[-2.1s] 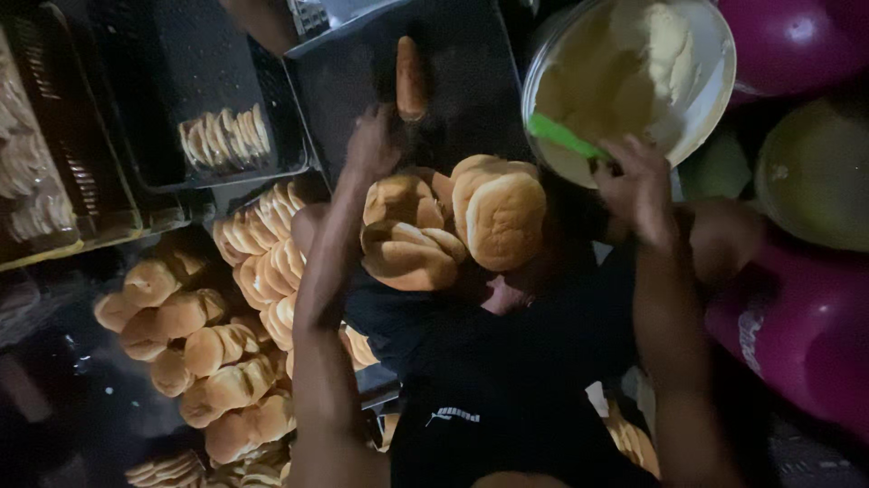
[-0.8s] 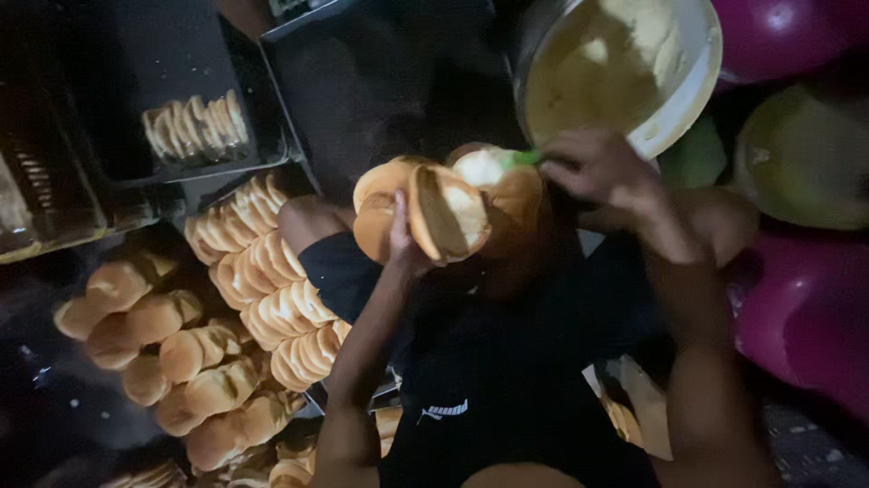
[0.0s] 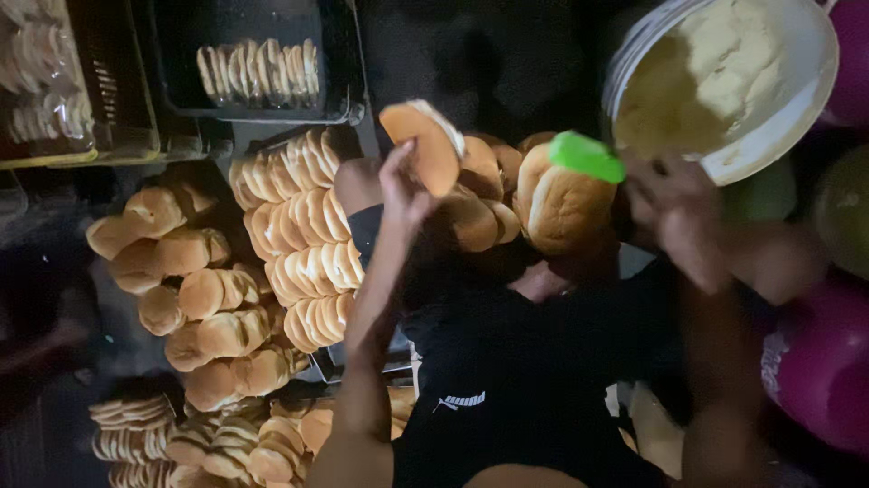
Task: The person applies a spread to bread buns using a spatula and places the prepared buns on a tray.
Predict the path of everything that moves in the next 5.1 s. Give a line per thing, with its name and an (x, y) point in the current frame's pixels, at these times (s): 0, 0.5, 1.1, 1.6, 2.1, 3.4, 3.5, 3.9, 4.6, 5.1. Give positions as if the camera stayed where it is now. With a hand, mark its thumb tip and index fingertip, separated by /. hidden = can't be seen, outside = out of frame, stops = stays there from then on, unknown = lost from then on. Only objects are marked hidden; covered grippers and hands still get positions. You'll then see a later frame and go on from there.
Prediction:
green spatula: (587, 157) (603, 159) (662, 105) (642, 98) (559, 173) (607, 162) (611, 164) (670, 161) (653, 72) (647, 102)
golden bread bun: (424, 144) (429, 99) (480, 30) hidden hidden hidden hidden hidden hidden hidden
golden bread bun: (468, 221) (468, 221) (449, 219) (445, 241) (496, 210) (428, 105) (448, 96) (495, 35) hidden hidden
golden bread bun: (502, 222) (502, 222) (502, 222) (502, 222) (502, 222) (502, 222) (502, 222) (502, 222) (461, 210) (468, 204)
left hand: (414, 145)/(424, 130) (446, 110)/(443, 76) (457, 212)/(407, 154) (463, 255)/(433, 210) (446, 178)/(488, 173) (442, 113)/(439, 85) (443, 107)/(437, 81) (456, 167)/(429, 147) (447, 198)/(423, 169) (475, 227)/(457, 180)
right hand: (629, 187)/(612, 156) (635, 182)/(634, 156) (678, 142)/(688, 130) (647, 131)/(650, 121) (582, 186)/(574, 167) (637, 189)/(637, 161) (638, 190)/(640, 163) (670, 180)/(679, 163) (658, 104)/(656, 89) (663, 130)/(665, 113)

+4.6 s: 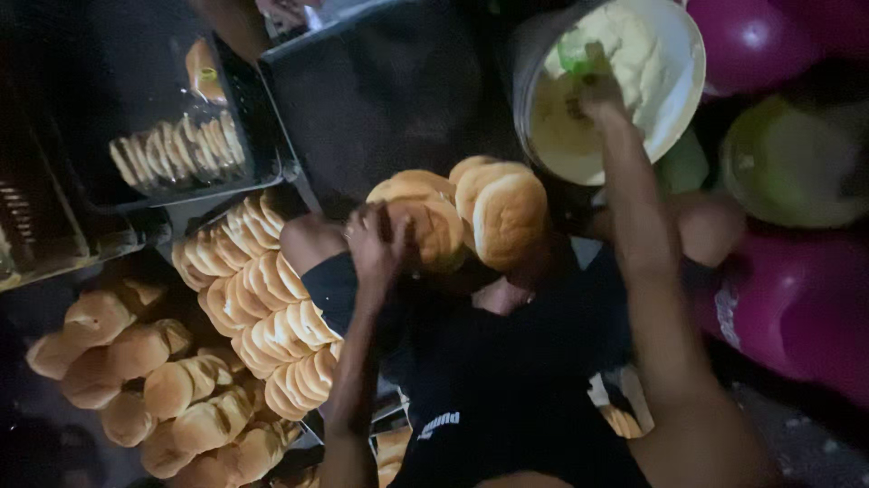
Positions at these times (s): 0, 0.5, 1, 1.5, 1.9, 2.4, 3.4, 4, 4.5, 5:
green spatula: (573, 58) (574, 86) (423, 196) (436, 197) (518, 157) (537, 157) (569, 67) (472, 184) (453, 198) (521, 168)
golden bread bun: (424, 230) (429, 223) (391, 228) (387, 209) (363, 165) (394, 129) (361, 21) hidden hidden hidden
golden bread bun: hidden hidden hidden hidden (419, 219) (419, 219) (402, 253) (447, 221) (402, 195) (361, 140)
left hand: (409, 219)/(379, 197) (443, 240)/(414, 200) (340, 225)/(380, 188) (385, 206)/(399, 188) (362, 176)/(364, 160) (390, 126)/(380, 125) (405, 246)/(397, 226) (391, 191)/(431, 175) (395, 194)/(412, 180) (365, 142)/(357, 118)
right hand: (585, 86)/(579, 72) (595, 109)/(593, 93) (464, 191)/(450, 174) (475, 191)/(445, 176) (555, 175)/(541, 146) (573, 176)/(569, 147) (563, 83)/(559, 90) (516, 184)/(502, 170) (496, 193)/(469, 177) (559, 182)/(548, 158)

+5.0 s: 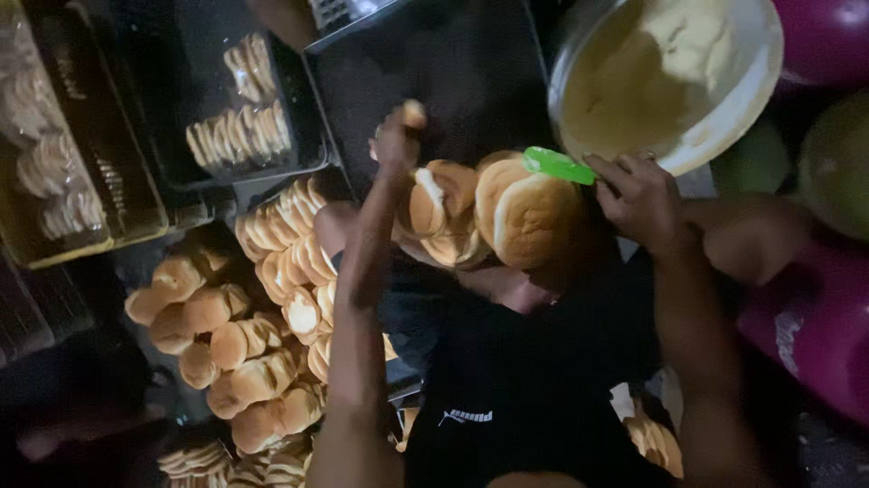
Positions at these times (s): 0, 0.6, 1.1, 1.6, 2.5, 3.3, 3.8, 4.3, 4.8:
green spatula: (558, 165) (629, 118) (623, 65) (587, 118) (525, 161) (562, 155) (614, 65) (584, 58) (525, 168)
golden bread bun: (401, 127) (415, 56) hidden hidden hidden hidden hidden hidden hidden
golden bread bun: (428, 202) (419, 205) (350, 206) (415, 216) (393, 170) (417, 53) (434, 40) (434, 40) hidden
golden bread bun: (456, 184) (456, 184) (456, 184) (456, 184) (456, 184) (456, 184) (396, 155) (398, 210) (471, 203)
left hand: (406, 128)/(399, 104) (436, 169)/(405, 136) (384, 207)/(347, 184) (370, 199)/(412, 181) (401, 175)/(412, 163) (433, 98)/(405, 93) (416, 169)/(378, 138) (357, 211)/(394, 180) (427, 174)/(467, 162)
right hand: (600, 182)/(589, 155) (638, 147)/(643, 127) (603, 100)/(612, 100) (616, 134)/(613, 121) (571, 176)/(548, 149) (598, 173)/(594, 142) (631, 99)/(638, 91) (581, 86)/(575, 87) (553, 180)/(551, 160)

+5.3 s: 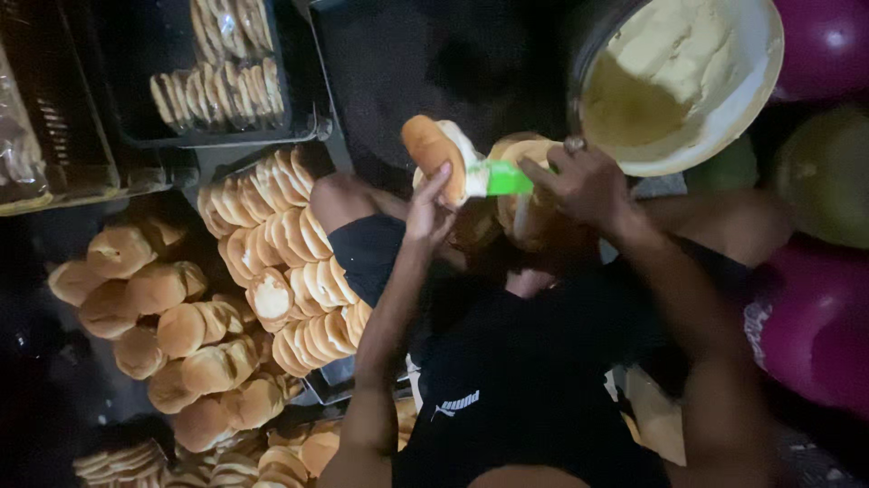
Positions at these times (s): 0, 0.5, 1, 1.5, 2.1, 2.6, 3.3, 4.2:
green spatula: (500, 178) (568, 151) (595, 148) (650, 69) (603, 124) (562, 173) (498, 199) (597, 148)
golden bread bun: (439, 159) (410, 114) (452, 39) (431, 35) (431, 35) (431, 35) hidden hidden
golden bread bun: (540, 203) (540, 203) (540, 203) (541, 199) (454, 228) (474, 214) (439, 179) (454, 39)
left hand: (445, 164)/(460, 152) (414, 109)/(410, 86) (469, 95)/(443, 56) (546, 222)/(565, 180) (441, 215)/(454, 195) (432, 188)/(465, 181) (442, 177)/(452, 168) (469, 81)/(442, 55)
right hand: (546, 175)/(524, 158) (606, 166)/(598, 141) (622, 170)/(623, 144) (666, 100)/(671, 87) (608, 117)/(602, 108) (590, 191)/(583, 172) (550, 196)/(528, 177) (624, 171)/(629, 145)

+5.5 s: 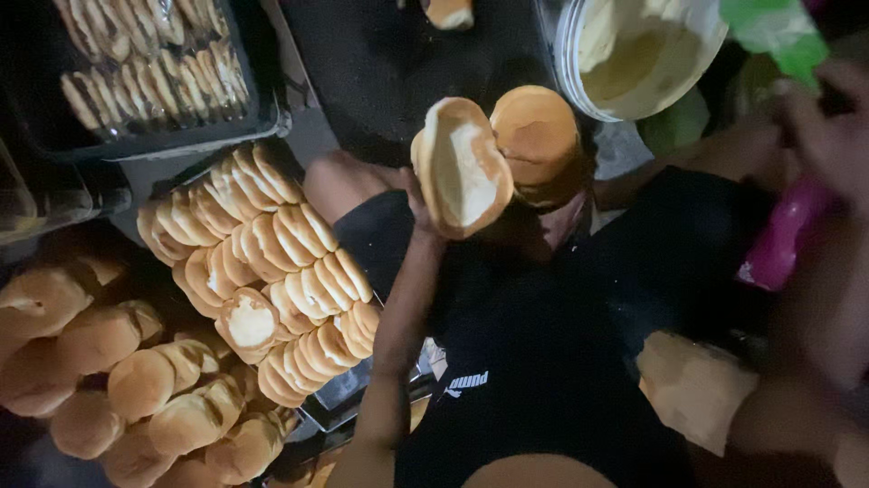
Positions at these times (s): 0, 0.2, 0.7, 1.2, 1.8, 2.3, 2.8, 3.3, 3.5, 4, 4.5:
green spatula: (777, 30) hidden hidden hidden (631, 131) (630, 115) (629, 95) (555, 148) (548, 128) (651, 90) (654, 78)
white bucket of spread: (638, 41) (638, 41) (638, 41) (638, 41) (644, 74) (680, 40) stops
golden bread bun: (462, 167) (442, 177) (451, 180) (501, 149) (528, 143) (522, 146) (542, 140) (523, 137) (494, 119) (406, 61) (448, 8)
left hand: (418, 163)/(453, 146) (425, 155)/(464, 140) (429, 157)/(454, 140) (479, 133)/(478, 105) (496, 140)/(489, 115) (479, 165)/(474, 139) (496, 138)/(495, 124) (486, 126)/(507, 109) (488, 133)/(495, 118) (413, 87)/(390, 66) (450, 76)/(427, 54)
right hand: (745, 113)/(755, 95) (707, 143)/(714, 132) (611, 171)/(614, 164) (611, 165)/(610, 165) (652, 124)/(662, 127) (640, 109)/(644, 99) (663, 113)/(651, 110) (604, 131)/(581, 121) (602, 128)/(579, 100) (674, 118)/(669, 94) (667, 107)/(670, 93)

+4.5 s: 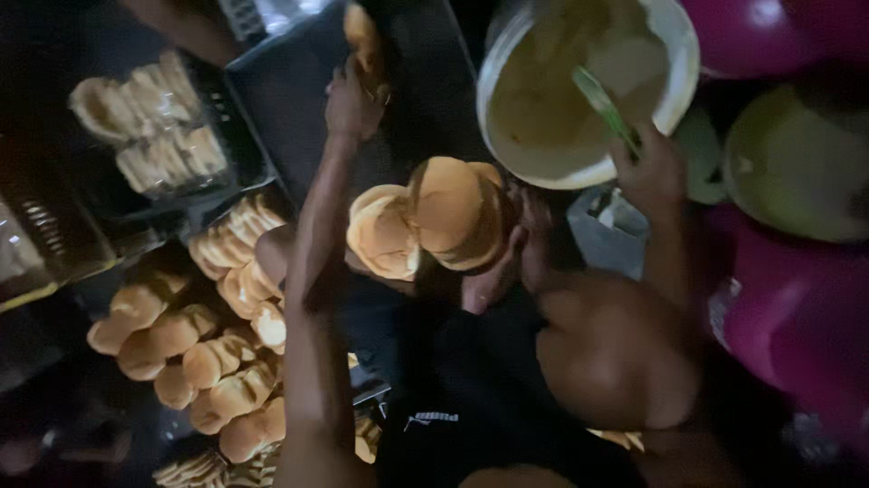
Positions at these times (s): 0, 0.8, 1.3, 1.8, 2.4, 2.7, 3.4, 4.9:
green spatula: (604, 107) (573, 139) (449, 211) (520, 155) (591, 131) (570, 139) (519, 159) (586, 129)
golden bread bun: (363, 43) (344, 73) (344, 73) hidden hidden hidden hidden hidden
golden bread bun: (448, 201) (382, 170) (396, 208) (350, 158) (367, 51) (381, 44) stops
golden bread bun: hidden (447, 190) (447, 190) (447, 190) (447, 190) (447, 194) (415, 195) (358, 61)
left hand: (392, 100)/(371, 76) (421, 192)/(402, 149) (395, 188)/(419, 166) (343, 157)/(349, 140) (389, 104)/(366, 80) (458, 182)/(445, 136) (403, 158)/(433, 150) (388, 123)/(376, 98)
right hand: (616, 144)/(625, 125) (600, 147)/(595, 133) (490, 201)/(464, 190) (568, 176)/(546, 150) (609, 157)/(615, 143) (591, 127)/(595, 121) (545, 180)/(541, 157) (597, 147)/(601, 127)

